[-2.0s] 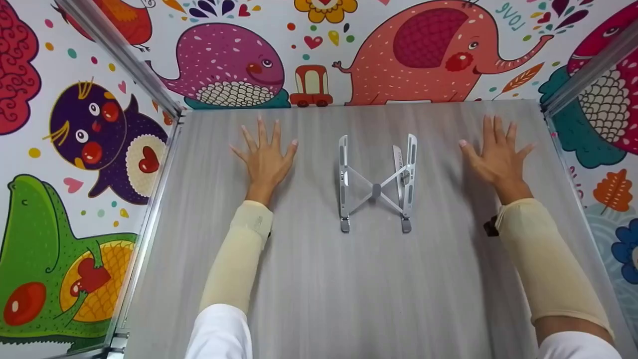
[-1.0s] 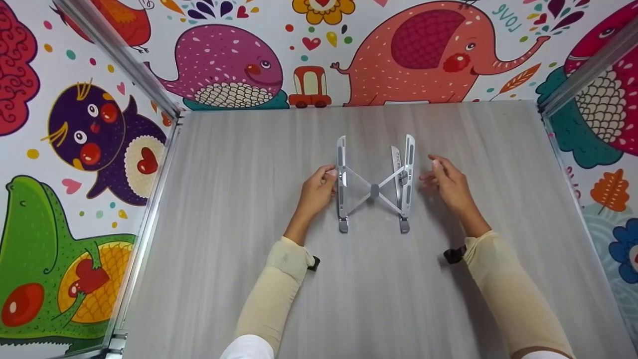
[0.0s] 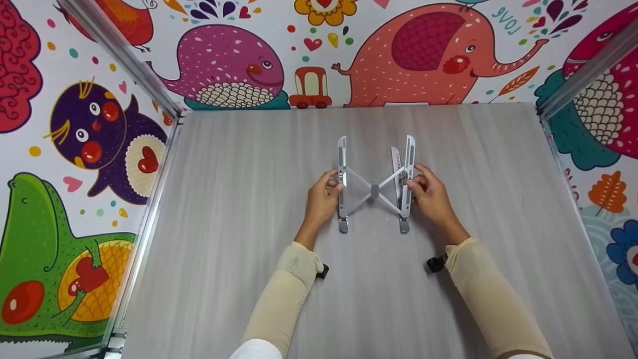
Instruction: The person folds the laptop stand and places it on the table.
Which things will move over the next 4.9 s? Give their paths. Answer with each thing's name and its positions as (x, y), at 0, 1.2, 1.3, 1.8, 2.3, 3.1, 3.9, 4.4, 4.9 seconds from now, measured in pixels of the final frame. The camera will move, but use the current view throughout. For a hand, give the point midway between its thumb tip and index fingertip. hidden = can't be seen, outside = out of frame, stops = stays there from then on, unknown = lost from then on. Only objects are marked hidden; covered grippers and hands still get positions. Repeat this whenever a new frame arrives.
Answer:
left hand: (340, 183) (343, 183) (344, 183) (354, 183) (360, 183) (368, 183) (372, 184) (372, 188) (376, 212)
right hand: (409, 177) (408, 176) (408, 177) (407, 176) (403, 178) (393, 180) (385, 180) (382, 182) (381, 144)

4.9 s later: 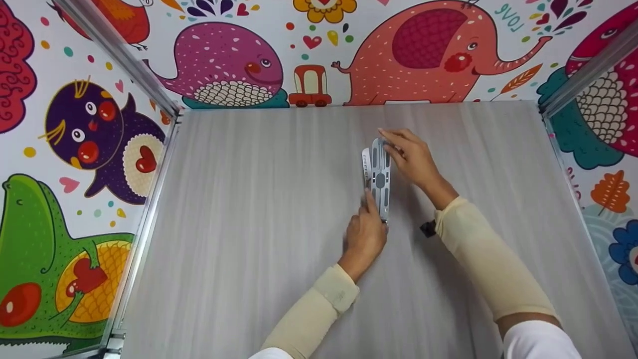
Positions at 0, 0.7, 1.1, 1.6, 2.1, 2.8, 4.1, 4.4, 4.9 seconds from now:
left hand: (376, 212) (377, 214) (368, 212) (356, 206) (345, 195) (342, 194) (333, 194) (333, 185) (335, 170)
right hand: (381, 143) (377, 145) (381, 145) (395, 150) (406, 163) (414, 149) (401, 185) (403, 187) (400, 195)

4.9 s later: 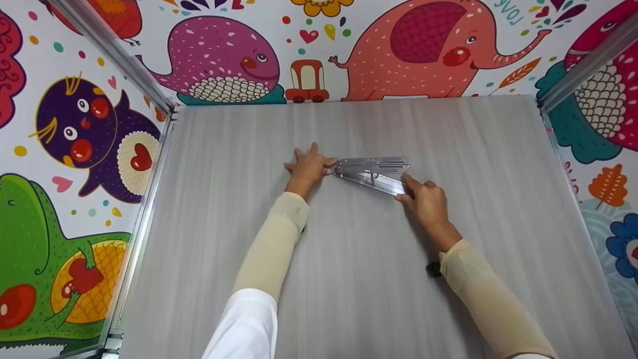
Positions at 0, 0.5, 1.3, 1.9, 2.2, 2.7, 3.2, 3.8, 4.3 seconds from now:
left hand: (333, 167) (335, 163) (348, 170) (350, 168) (352, 166) (354, 164) (365, 160) stops
right hand: (399, 191) (394, 200) (398, 202) (399, 205) (398, 205) (390, 214) (386, 217) (375, 218) (375, 218)

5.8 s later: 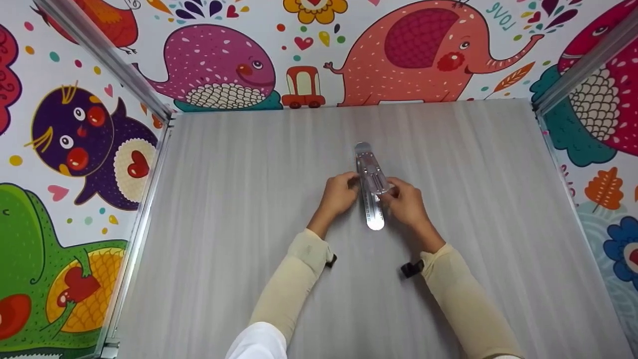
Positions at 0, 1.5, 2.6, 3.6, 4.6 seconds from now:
left hand: (360, 185) (363, 180) (364, 183) (371, 217) (371, 200)
right hand: (381, 192) (379, 181) (374, 184) (374, 213) (372, 200)

